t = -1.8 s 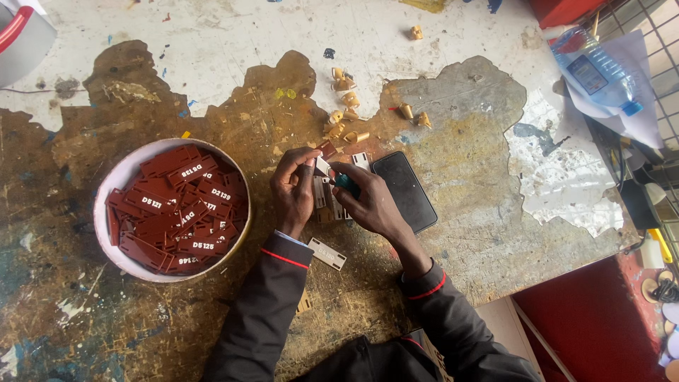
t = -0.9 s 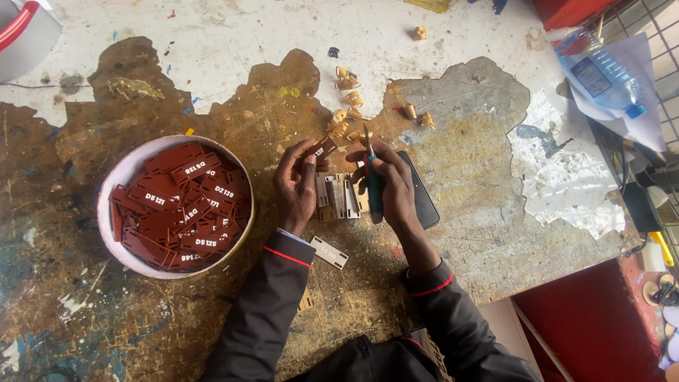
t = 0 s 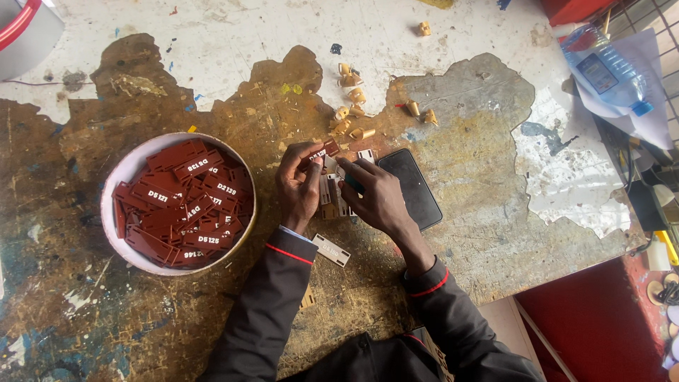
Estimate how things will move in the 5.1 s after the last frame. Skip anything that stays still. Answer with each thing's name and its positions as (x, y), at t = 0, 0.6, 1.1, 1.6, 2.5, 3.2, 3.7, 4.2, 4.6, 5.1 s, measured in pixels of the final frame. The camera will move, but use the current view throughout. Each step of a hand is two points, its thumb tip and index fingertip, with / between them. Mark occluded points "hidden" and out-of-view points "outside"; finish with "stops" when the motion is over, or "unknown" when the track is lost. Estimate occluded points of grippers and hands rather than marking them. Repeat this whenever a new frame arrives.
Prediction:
dark red tag marked D5 127: (320, 153) (322, 153) (323, 154) (323, 157) (316, 155) (327, 162) (346, 152) (336, 157) (327, 155) (323, 150)
teal utility knife: (350, 180) (351, 181) (350, 182) (349, 184) (375, 176) (369, 177) (378, 188) (369, 192) (373, 187) (365, 181)
left hand: (317, 155)/(319, 143) (319, 156)/(322, 146) (319, 153)/(321, 147) (319, 153)/(322, 151) (323, 157)/(317, 145) (336, 163)/(322, 144) (328, 160)/(336, 159) (331, 163)/(333, 149) (322, 160)/(310, 135) (314, 157)/(309, 135)
right hand: (342, 185)/(338, 164) (343, 184)/(337, 164) (341, 184)/(337, 164) (340, 184)/(337, 170) (354, 165)/(352, 152) (344, 173)/(349, 168) (360, 161)/(363, 162) (353, 166)/(357, 168) (360, 158)/(353, 156) (365, 168)/(348, 179)

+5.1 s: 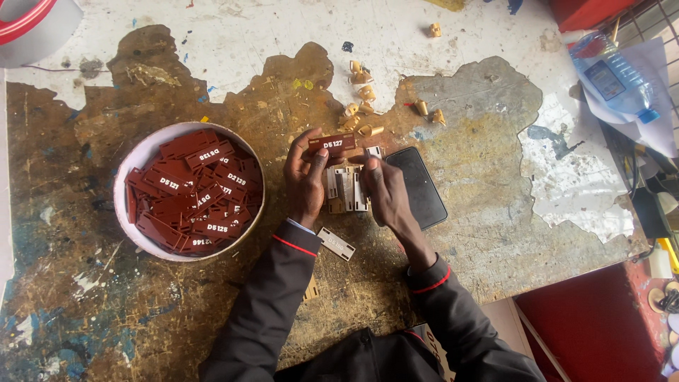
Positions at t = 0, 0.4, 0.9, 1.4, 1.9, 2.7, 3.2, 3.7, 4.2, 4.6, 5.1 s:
dark red tag marked D5 127: (332, 143) (331, 142) (344, 146) (346, 145) (346, 145) (344, 146) (345, 147) (345, 146) (327, 143) (329, 147) (321, 140)
teal utility knife: (372, 176) (360, 172) (354, 175) (354, 171) (355, 171) (353, 171) (353, 171) (353, 171) (366, 178) (369, 224) (355, 201)
left hand: (324, 150)/(319, 128) (320, 150)/(316, 129) (333, 160)/(329, 141) (336, 161)/(332, 143) (339, 162)/(333, 144) (338, 161)/(332, 145) (339, 160)/(332, 145) (339, 157)/(332, 144) (331, 153)/(315, 137) (326, 156)/(319, 138) (321, 149)/(309, 132)
right hand: (373, 163)/(356, 174) (346, 167)/(345, 144) (343, 169)/(356, 179) (345, 169)/(358, 180) (344, 168)/(358, 181) (345, 170)/(357, 179) (345, 170)/(355, 179) (345, 169)/(357, 178) (346, 175)/(349, 175) (338, 183)/(350, 222) (340, 207)/(347, 208)

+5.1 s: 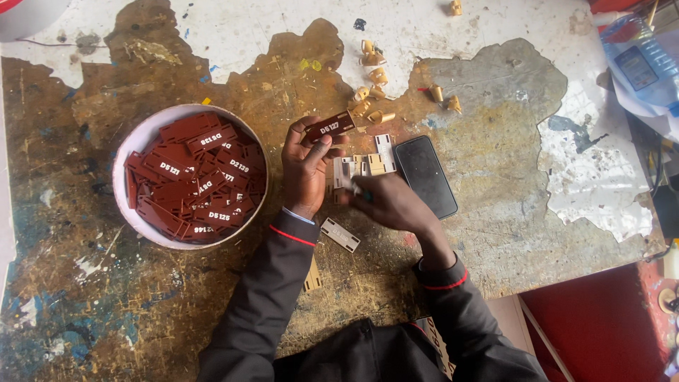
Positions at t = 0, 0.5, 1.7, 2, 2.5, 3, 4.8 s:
dark red tag marked D5 127: (329, 127) (355, 145) (347, 133) (341, 134) (353, 144) (357, 146) (295, 147)
teal utility knife: (363, 193) (394, 170) (383, 175) (382, 175) (399, 174) (404, 167) hidden
left hand: (328, 138)/(316, 119) (352, 145)/(346, 135) (343, 143)/(339, 118) (338, 145)/(335, 112) (326, 135)/(344, 127) (331, 137)/(344, 127) (335, 157)/(334, 148)
right hand: (346, 200)/(354, 200) (370, 154)/(371, 162) (363, 159)/(365, 156) (355, 164)/(356, 158) (373, 149)/(374, 160) (376, 146)/(379, 154) (311, 181)/(300, 179)

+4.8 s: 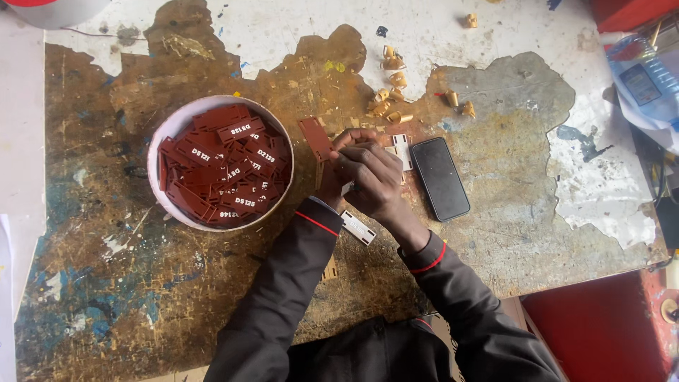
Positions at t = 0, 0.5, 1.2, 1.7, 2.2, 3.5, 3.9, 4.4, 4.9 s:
dark red tag marked D5 127: (316, 139) (201, 150) stops
teal utility knife: hidden (380, 159) (427, 152) (414, 160) (413, 159) (383, 197) stops
slotted tag with whitish film: hidden hidden (354, 163) (355, 160) (354, 152) (350, 147) (352, 151) stops
crumpled tan backing paper: (321, 170) (326, 141) (330, 131) (333, 124) stops
left hand: (355, 149)/(354, 141) (363, 148)/(363, 138) (354, 154)/(351, 142) (365, 167)/(353, 142) (369, 159)/(353, 138) (360, 142)/(363, 133) (360, 146)/(366, 141) stops
right hand: (340, 162)/(330, 160) (361, 152)/(358, 133) (410, 133)/(417, 123) (396, 142)/(399, 134) (394, 143)/(395, 135) (376, 147)/(362, 159) (376, 151)/(362, 157) (374, 152)/(363, 165) (373, 151)/(362, 165)

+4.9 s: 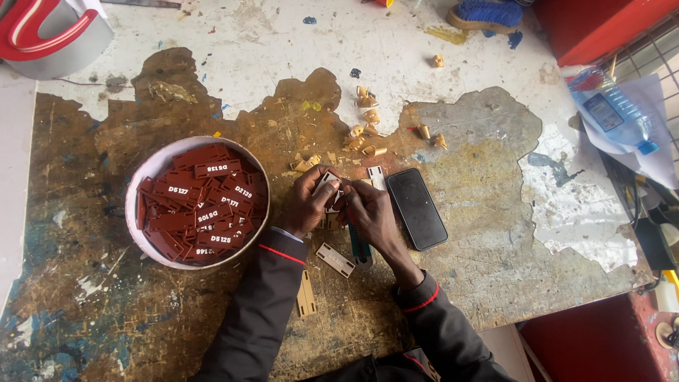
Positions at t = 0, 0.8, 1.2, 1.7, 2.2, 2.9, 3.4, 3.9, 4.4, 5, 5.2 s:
teal utility knife: (356, 233) (356, 235) (355, 233) (352, 236) (353, 236) (355, 231) (358, 236) (359, 234) (360, 231) (372, 234) (373, 235)

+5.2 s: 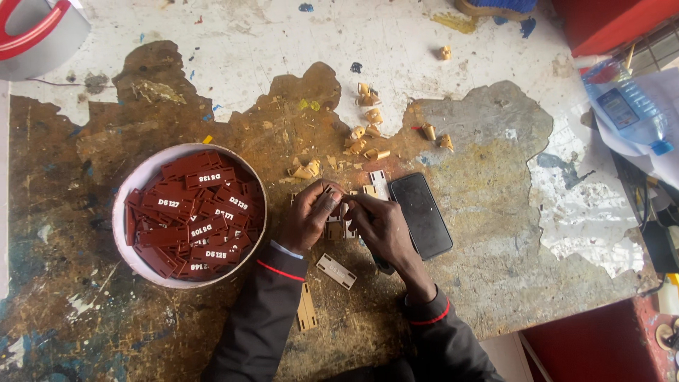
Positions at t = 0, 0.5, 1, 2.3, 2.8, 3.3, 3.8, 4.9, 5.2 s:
slotted tag with whitish film: (329, 197) (329, 199) (332, 199) (334, 199) (346, 198) (347, 199) (342, 194) (329, 194) (326, 189)
left hand: (337, 192)/(345, 194) (338, 192)/(346, 193) (339, 192)/(350, 190) (339, 201)/(337, 157) (342, 224)/(349, 167) (349, 207)/(353, 164) (340, 204)/(345, 162) (323, 183)/(338, 169) (319, 178)/(334, 164)
right hand: (351, 205)/(343, 214) (350, 205)/(340, 212) (353, 207)/(344, 209) (360, 217)/(346, 213) (347, 206)/(353, 194) (350, 205)/(352, 205) (345, 208)/(347, 211) (343, 218)/(341, 214) (342, 220)/(341, 219)

